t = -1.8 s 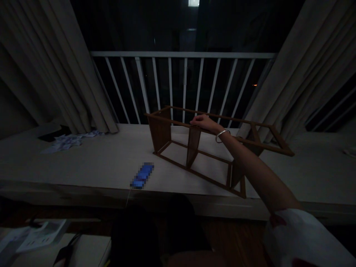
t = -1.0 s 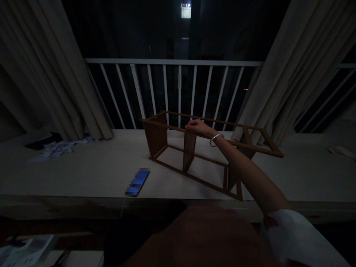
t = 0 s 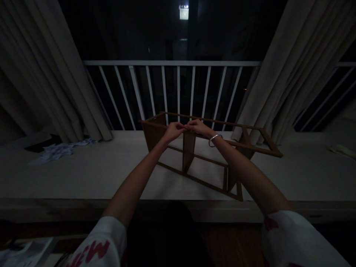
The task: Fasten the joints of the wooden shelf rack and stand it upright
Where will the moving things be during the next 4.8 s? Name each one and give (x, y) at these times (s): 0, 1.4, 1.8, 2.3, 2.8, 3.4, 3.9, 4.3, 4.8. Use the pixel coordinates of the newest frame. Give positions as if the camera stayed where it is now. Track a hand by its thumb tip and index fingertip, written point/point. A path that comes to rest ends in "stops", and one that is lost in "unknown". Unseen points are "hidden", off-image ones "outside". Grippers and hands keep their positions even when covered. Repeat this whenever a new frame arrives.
left hand: (187, 130)/(186, 129) (184, 131)/(184, 130) (183, 132)/(184, 131) (184, 130)/(183, 131) (183, 129)/(183, 131) (184, 129)/(184, 129) (185, 129)/(183, 125) (184, 129)/(178, 125) (185, 128)/(181, 126)

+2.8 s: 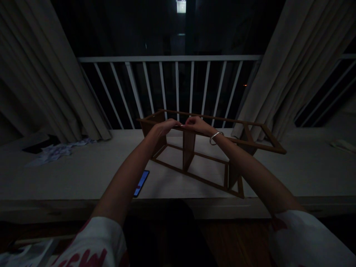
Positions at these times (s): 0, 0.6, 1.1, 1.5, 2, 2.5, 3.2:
left hand: (182, 126)/(183, 128) (183, 126)/(183, 127) (184, 126)/(182, 123) (183, 126)/(177, 123) (184, 125)/(180, 124) unknown

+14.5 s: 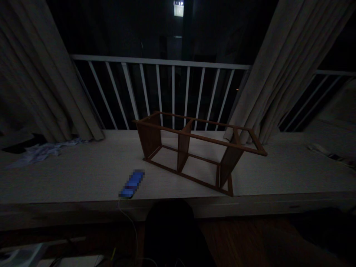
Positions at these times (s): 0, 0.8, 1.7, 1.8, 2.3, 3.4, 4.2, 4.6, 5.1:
small metal hex key: hidden hidden (193, 131) (190, 129) (179, 129) hidden hidden (184, 121) (180, 127)

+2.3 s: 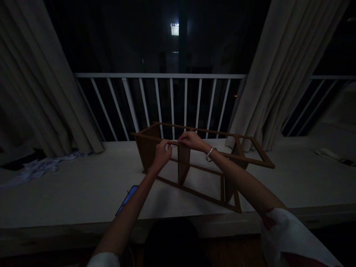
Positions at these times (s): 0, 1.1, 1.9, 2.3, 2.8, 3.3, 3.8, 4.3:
small metal hex key: (178, 142) hidden hidden (183, 134) (178, 140) stops
left hand: (171, 147)/(175, 145) (179, 143)/(179, 143) stops
right hand: (181, 141)/(180, 141) (182, 142)/(179, 143) (182, 143)/(182, 142) (186, 133)/(187, 134) (181, 137)/(181, 140) stops

